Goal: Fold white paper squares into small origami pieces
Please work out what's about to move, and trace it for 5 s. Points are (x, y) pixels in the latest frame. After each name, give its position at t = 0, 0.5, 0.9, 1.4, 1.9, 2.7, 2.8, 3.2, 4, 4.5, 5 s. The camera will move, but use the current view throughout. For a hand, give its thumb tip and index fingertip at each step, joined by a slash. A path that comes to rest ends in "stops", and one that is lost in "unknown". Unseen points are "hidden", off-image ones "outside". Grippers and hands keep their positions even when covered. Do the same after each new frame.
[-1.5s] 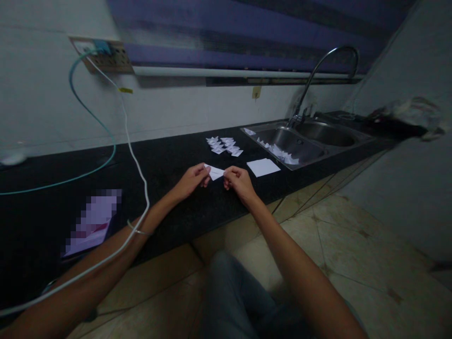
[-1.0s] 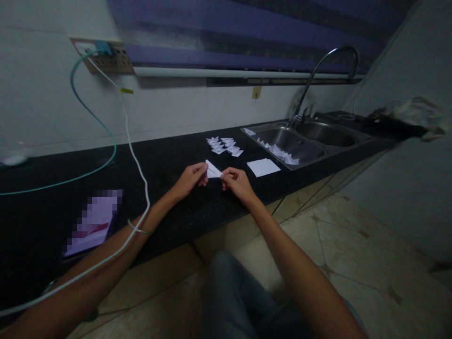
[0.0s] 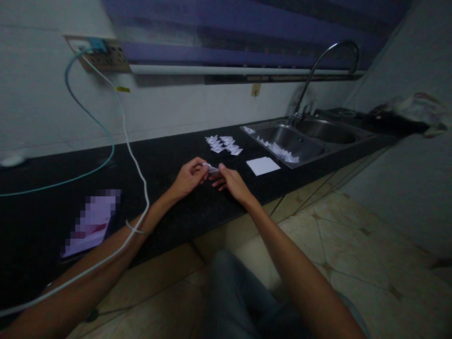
folded white origami paper: (213, 169) (212, 170) (214, 174) stops
left hand: (210, 167)/(207, 169) (211, 167)/(207, 169) (213, 170)/(212, 172) (215, 175)/(215, 177) (214, 177)/(215, 177) (216, 181)/(217, 182) (215, 180)/(217, 181) (214, 178)/(218, 179) (214, 178)/(214, 182) (215, 177)/(217, 178) (214, 178)/(222, 175)
right hand: (219, 164)/(211, 176) (212, 176)/(214, 186) (218, 173)/(217, 169) (219, 174)/(217, 173) (216, 174)/(215, 173) (219, 172)/(218, 173) (218, 172)/(218, 173) (216, 175)/(214, 176) (218, 175)/(220, 169) (217, 174)/(216, 174) (218, 175)/(213, 175)

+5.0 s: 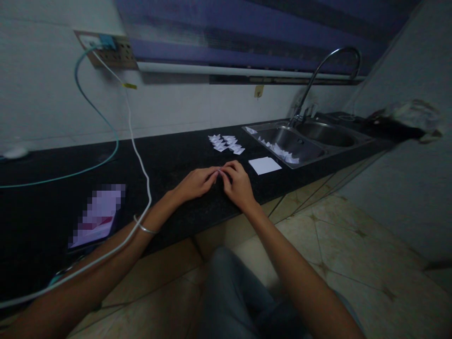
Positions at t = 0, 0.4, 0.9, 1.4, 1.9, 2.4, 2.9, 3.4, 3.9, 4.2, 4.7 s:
left hand: (218, 176)/(225, 173) (220, 174)/(226, 173) (219, 173)/(217, 180) (218, 174)/(216, 182) (223, 188)/(223, 183) (222, 182)/(215, 189) (221, 178)/(217, 186) (222, 182)/(222, 184) (221, 180)/(219, 186) (220, 182)/(222, 183) (217, 173)/(217, 177)
right hand: (222, 173)/(217, 173) (223, 169)/(223, 174) (222, 171)/(220, 173) (221, 171)/(221, 174) (231, 165)/(231, 168) (232, 164)/(232, 168) (226, 167)/(226, 171) (225, 168)/(225, 171) (224, 168)/(224, 172) (222, 169)/(222, 173) (219, 172)/(222, 168)

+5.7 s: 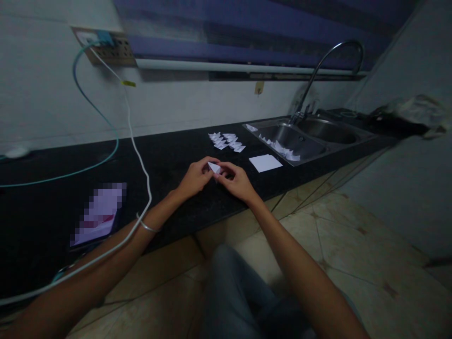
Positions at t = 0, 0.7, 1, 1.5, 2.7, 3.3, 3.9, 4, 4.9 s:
left hand: (213, 172)/(219, 164) (215, 159)/(218, 176) (213, 165)/(219, 176) (217, 173)/(219, 182) (221, 164)/(219, 186) (222, 171)/(214, 186) (214, 165)/(210, 175) (215, 165)/(211, 176) (218, 172)/(214, 164)
right hand: (214, 176)/(214, 167) (215, 176)/(212, 167) (215, 175)/(210, 166) (215, 177)/(213, 170) (217, 172)/(220, 175) (220, 169)/(222, 172) (221, 171)/(222, 175) (222, 171)/(223, 176) (222, 171)/(224, 165)

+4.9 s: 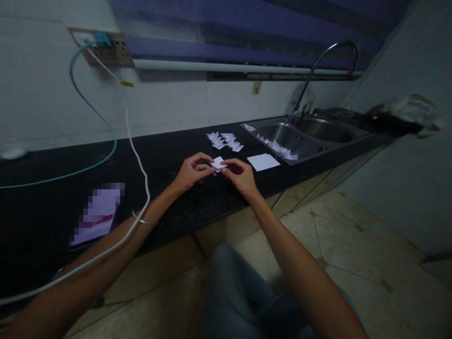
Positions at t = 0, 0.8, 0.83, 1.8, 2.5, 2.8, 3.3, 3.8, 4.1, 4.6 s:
left hand: (216, 171)/(212, 163) (216, 167)/(213, 166) (216, 167)/(213, 166) (215, 166)/(213, 161) (219, 171)/(215, 174) (217, 169)/(217, 173) (215, 166)/(216, 167) (216, 167)/(216, 161) (216, 167)/(217, 164) (223, 169)/(219, 181)

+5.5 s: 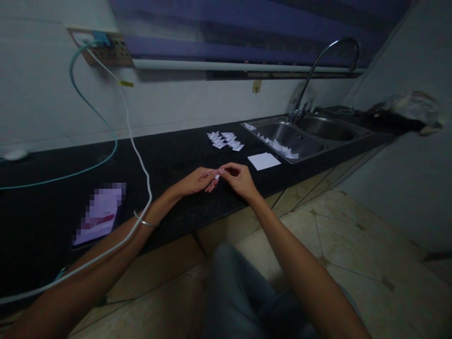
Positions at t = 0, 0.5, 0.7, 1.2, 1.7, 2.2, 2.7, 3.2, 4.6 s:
folded white origami paper: (217, 175) (217, 173) (216, 171) (202, 153) (204, 157) (204, 156) (204, 155) (205, 159) (202, 162)
left hand: (222, 172)/(214, 187) (217, 170)/(211, 180) (214, 169)/(210, 179) (204, 155)/(204, 164) (208, 164)/(203, 168) (206, 163)/(203, 167) (206, 162)/(207, 166) (204, 165)/(204, 171) (208, 163)/(207, 177)
right hand: (217, 171)/(218, 173) (219, 169)/(220, 170) (218, 168)/(220, 170) (200, 153)/(199, 151) (203, 157)/(196, 154) (203, 156)/(197, 156) (205, 156)/(197, 153) (206, 161)/(200, 160) (205, 161)/(202, 161)

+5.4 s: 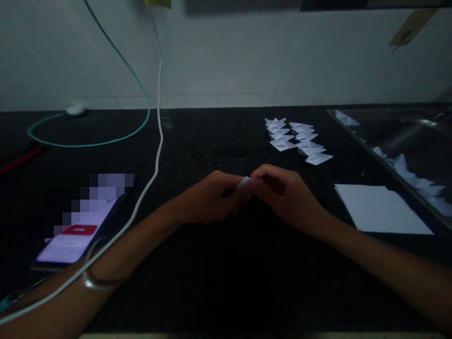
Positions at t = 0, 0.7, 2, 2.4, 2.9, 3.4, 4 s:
folded white origami paper: (244, 184) (250, 200) (242, 176) (245, 189) (245, 189) (250, 180) (255, 184)
left hand: (256, 192)/(242, 209) (253, 194)/(241, 206) (248, 175)/(237, 197) (250, 186)/(238, 201) (251, 192)/(243, 203) (257, 190)/(259, 199) (264, 198)/(248, 187)
right hand: (248, 182)/(250, 188) (248, 194)/(255, 206) (254, 190)/(255, 200) (253, 192)/(251, 193) (255, 187)/(255, 191) (253, 197)/(248, 191) (256, 193)/(254, 186)

